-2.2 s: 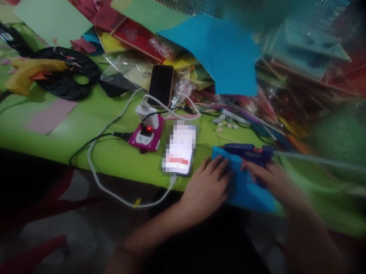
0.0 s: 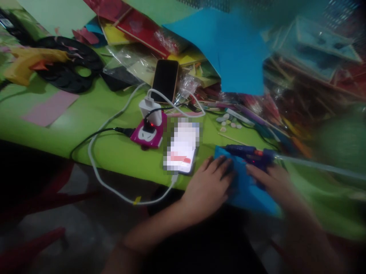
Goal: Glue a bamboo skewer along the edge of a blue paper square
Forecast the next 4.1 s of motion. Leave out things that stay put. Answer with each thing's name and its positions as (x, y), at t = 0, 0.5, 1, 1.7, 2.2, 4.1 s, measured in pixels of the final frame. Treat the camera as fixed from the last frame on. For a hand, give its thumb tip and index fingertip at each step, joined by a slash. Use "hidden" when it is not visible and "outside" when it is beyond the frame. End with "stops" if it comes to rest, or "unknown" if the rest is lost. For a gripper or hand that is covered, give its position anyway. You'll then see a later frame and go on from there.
dark blue hot glue gun: (259, 158) (266, 161) (265, 160) (263, 159) (259, 159) hidden
right hand: (244, 165)/(246, 176) (251, 169)/(252, 176) (248, 168)/(252, 178) stops

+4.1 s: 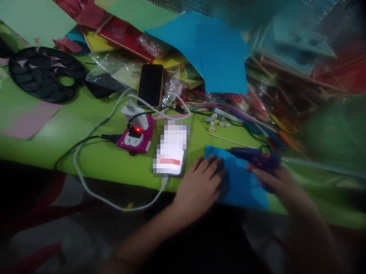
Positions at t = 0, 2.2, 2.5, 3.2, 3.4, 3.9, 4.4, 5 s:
dark blue hot glue gun: hidden (265, 162) (269, 163) (277, 166) (274, 165) (271, 166) (271, 166) (274, 166)

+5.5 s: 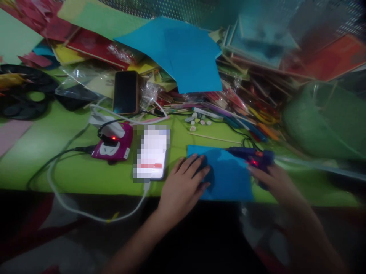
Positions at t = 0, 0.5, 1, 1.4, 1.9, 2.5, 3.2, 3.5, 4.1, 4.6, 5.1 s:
dark blue hot glue gun: (259, 158) (256, 158) (263, 158) (262, 157) (261, 159) (262, 159) (266, 160) (263, 158) (272, 161) stops
right hand: (246, 166)/(254, 175) (244, 166)/(253, 177) (251, 167)/(247, 168) (249, 166)/(254, 175) (250, 166)/(257, 177) (249, 166)/(259, 178) (253, 167)/(260, 177) (250, 167)/(256, 177) (260, 168)/(265, 179) (259, 169)/(264, 179) (258, 168)/(261, 177)

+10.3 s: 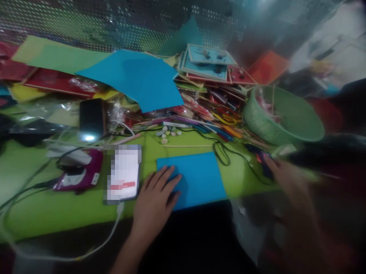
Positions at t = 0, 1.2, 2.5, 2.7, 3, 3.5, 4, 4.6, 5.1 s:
bamboo skewer: (186, 146) (183, 153) (181, 157) (178, 158) (179, 157) (181, 157) (189, 157) stops
left hand: (177, 189)/(182, 176) (178, 186)/(176, 174) (178, 184)/(174, 167) (178, 182)/(173, 164) (178, 181)/(172, 163) (178, 180)/(173, 163) (177, 179)/(173, 162) (177, 177)/(172, 160) (177, 173)/(170, 158)

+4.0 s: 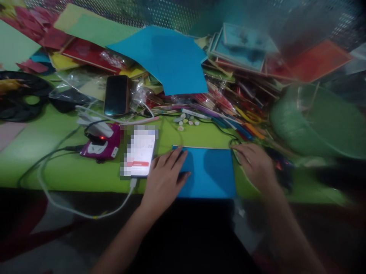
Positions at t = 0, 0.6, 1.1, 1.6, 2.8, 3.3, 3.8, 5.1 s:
left hand: (188, 169)/(187, 151) (188, 167)/(186, 149) (189, 163)/(185, 146) (189, 162)/(185, 147) (188, 159)/(186, 145) (189, 158)/(186, 146) (188, 156)/(184, 145) (193, 167)/(191, 149)
right hand: (237, 153)/(232, 147) (231, 157)/(224, 149) (229, 158)/(224, 150) (229, 158)/(223, 150) (232, 159)/(225, 150) (230, 159)/(225, 150) (224, 158)/(218, 150) (227, 160)/(222, 150)

